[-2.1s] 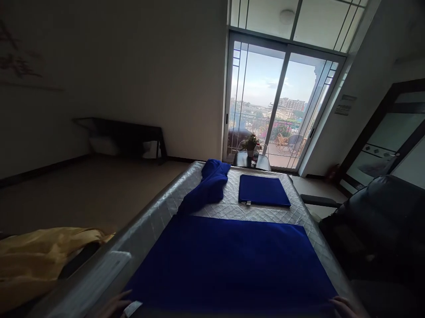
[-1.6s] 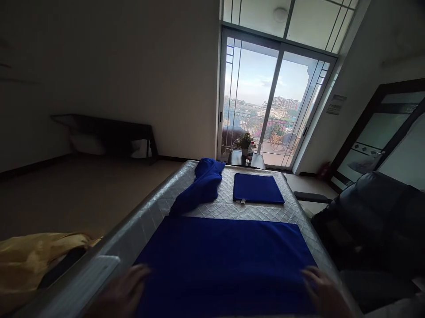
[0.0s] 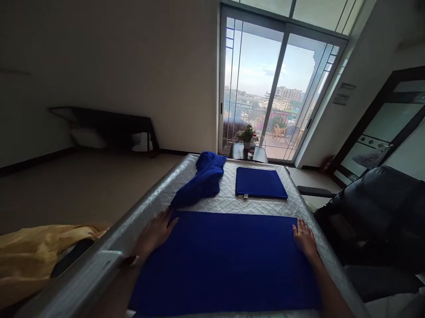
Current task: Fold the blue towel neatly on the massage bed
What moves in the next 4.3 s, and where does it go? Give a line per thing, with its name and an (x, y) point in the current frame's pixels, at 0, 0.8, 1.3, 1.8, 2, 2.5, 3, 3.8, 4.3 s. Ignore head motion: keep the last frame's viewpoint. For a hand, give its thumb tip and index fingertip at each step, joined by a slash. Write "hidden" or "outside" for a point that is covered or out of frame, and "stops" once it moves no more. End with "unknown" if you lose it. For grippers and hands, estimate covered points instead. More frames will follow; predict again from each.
left hand: (176, 218)/(176, 209) (237, 232)/(239, 220) unknown
right hand: (295, 228)/(300, 220) (238, 229)/(238, 217) (295, 229)/(295, 220) unknown

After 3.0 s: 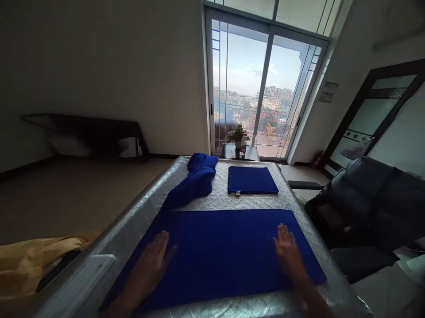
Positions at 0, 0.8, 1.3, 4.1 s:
left hand: (176, 248)/(175, 236) (133, 287)/(153, 276) (153, 272)/(165, 262) (165, 215)/(165, 209)
right hand: (274, 242)/(275, 229) (293, 252)/(297, 238) (291, 249)/(293, 236) (286, 217)/(289, 210)

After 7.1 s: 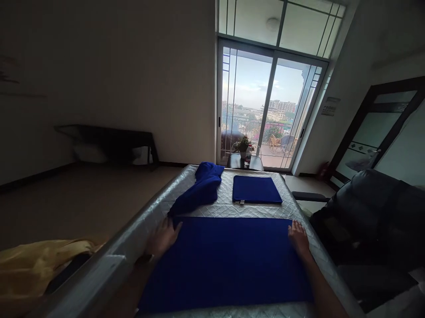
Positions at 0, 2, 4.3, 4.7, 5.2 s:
left hand: (184, 222)/(174, 218) (143, 286)/(161, 276) (179, 218)/(175, 215) (236, 226)/(235, 219) (186, 220)/(183, 216)
right hand: (290, 227)/(293, 221) (301, 264)/(303, 249) (291, 226)/(294, 219) (239, 229)/(239, 219) (282, 229)/(284, 220)

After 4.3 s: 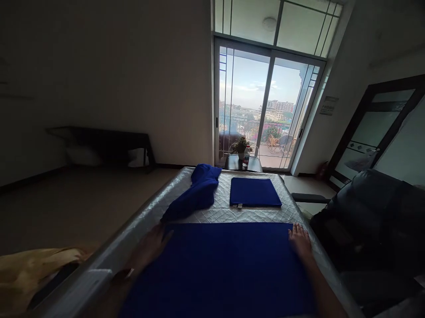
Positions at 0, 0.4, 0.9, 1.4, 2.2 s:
left hand: (171, 228)/(167, 223) (232, 235)/(231, 226) (178, 230)/(175, 224) (206, 236)/(209, 230) (165, 230)/(159, 225)
right hand: (292, 232)/(295, 224) (237, 237)/(237, 225) (282, 235)/(284, 225) (260, 234)/(259, 223) (292, 232)/(294, 225)

